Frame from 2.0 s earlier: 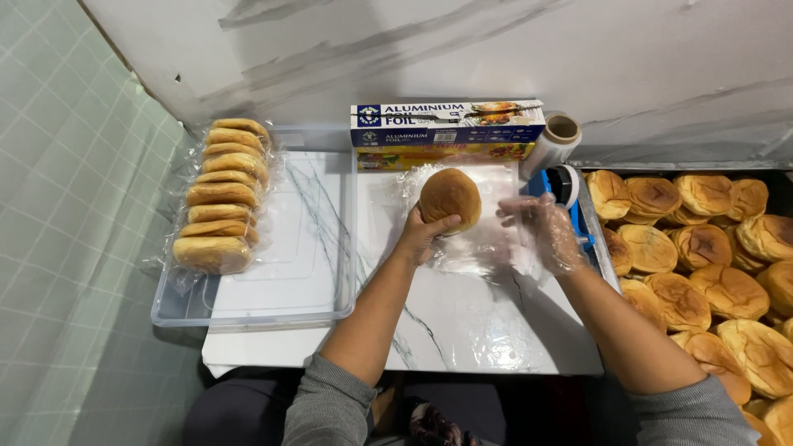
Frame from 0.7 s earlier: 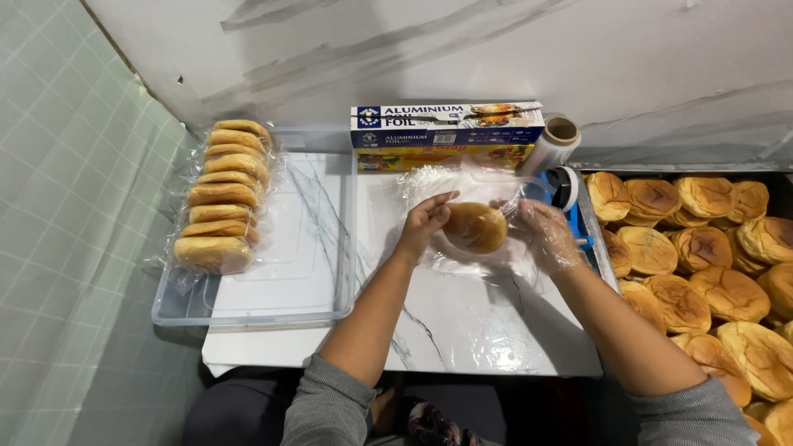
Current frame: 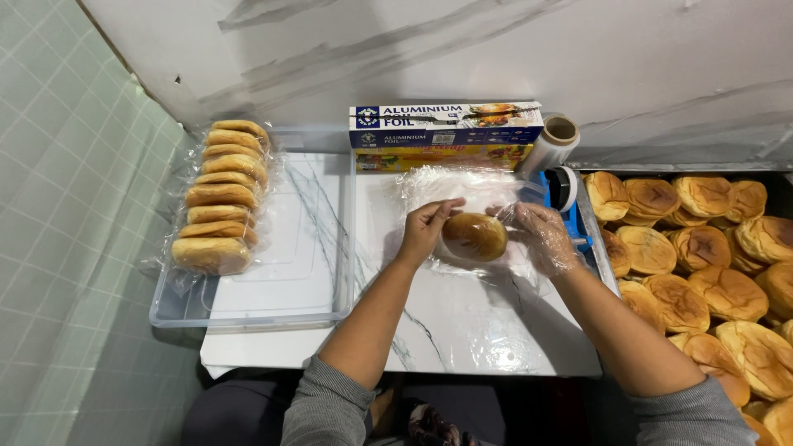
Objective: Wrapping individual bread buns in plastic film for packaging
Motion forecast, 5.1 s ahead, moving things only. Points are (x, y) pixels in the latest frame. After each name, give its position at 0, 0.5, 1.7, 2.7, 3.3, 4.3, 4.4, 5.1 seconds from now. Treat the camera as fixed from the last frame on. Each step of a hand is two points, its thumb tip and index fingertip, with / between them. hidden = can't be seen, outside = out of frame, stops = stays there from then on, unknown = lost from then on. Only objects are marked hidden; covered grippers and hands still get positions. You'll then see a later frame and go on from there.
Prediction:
bread bun in clear plastic wrapper: (475, 235) (473, 228) (458, 220) (462, 217) (468, 214) (449, 202) (451, 205) (241, 263)
left hand: (454, 204)/(465, 205) (447, 199)/(458, 202) (438, 203)/(432, 219) (453, 216)/(450, 217) (470, 228)/(457, 198) (450, 208)/(439, 196) (451, 205)/(443, 194) (252, 280)/(262, 245)
right hand: (512, 201)/(504, 205) (517, 207)/(509, 209) (507, 218)/(506, 207) (471, 243)/(474, 218) (474, 223)/(473, 217) (480, 236)/(478, 224) (481, 237)/(480, 221) (474, 247)/(471, 229)

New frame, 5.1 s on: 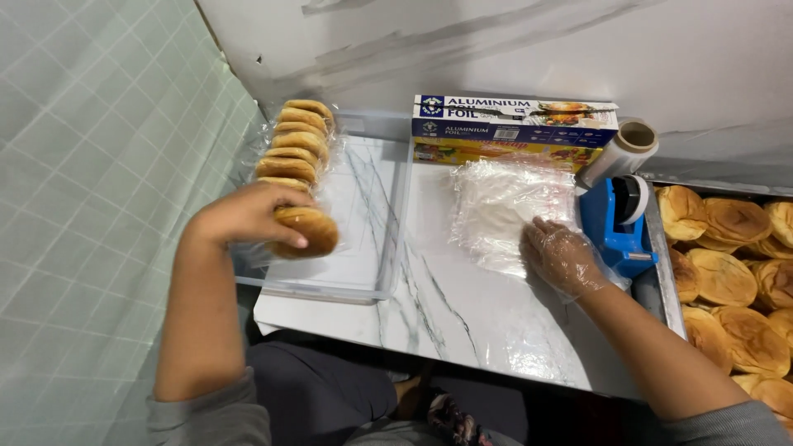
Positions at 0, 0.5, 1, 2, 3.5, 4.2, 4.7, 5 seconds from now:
bread bun in clear plastic wrapper: (304, 232) (279, 246) (270, 233) stops
clear plastic bag: hidden hidden hidden hidden (520, 217) (531, 221) stops
left hand: (311, 248)/(323, 217) (277, 259)/(288, 234) (257, 256)/(260, 188) (249, 256)/(243, 180) (530, 249)/(532, 223) (510, 207)/(520, 204) (529, 222)/(508, 183) (524, 218)/(514, 194)
right hand: (525, 247)/(525, 228) (527, 245)/(524, 228) (525, 245)/(525, 226) (525, 245)/(525, 227) (545, 237)/(539, 232) (583, 202)/(567, 202) (569, 211)/(576, 189) (562, 211)/(579, 210)

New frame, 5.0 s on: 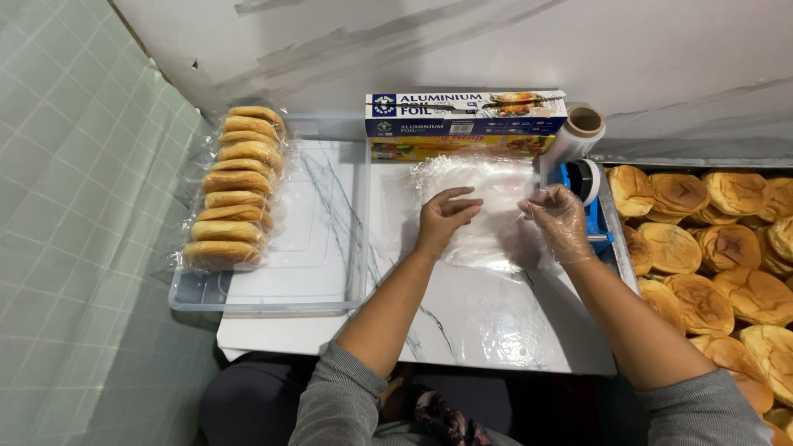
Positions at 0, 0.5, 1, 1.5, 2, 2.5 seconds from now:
clear plastic bag: (493, 216) (493, 217) (499, 206) (513, 224) (517, 201) (536, 238)
left hand: (482, 210)/(471, 187) (476, 209)/(468, 203) (473, 205)/(463, 188) (490, 230)/(489, 203) (486, 224)/(487, 196) (496, 254)/(503, 219)
right hand: (517, 200)/(533, 198) (517, 209)/(511, 200) (558, 186)/(513, 185) (524, 223)/(500, 194) (535, 218)/(522, 174) (527, 229)/(517, 174)

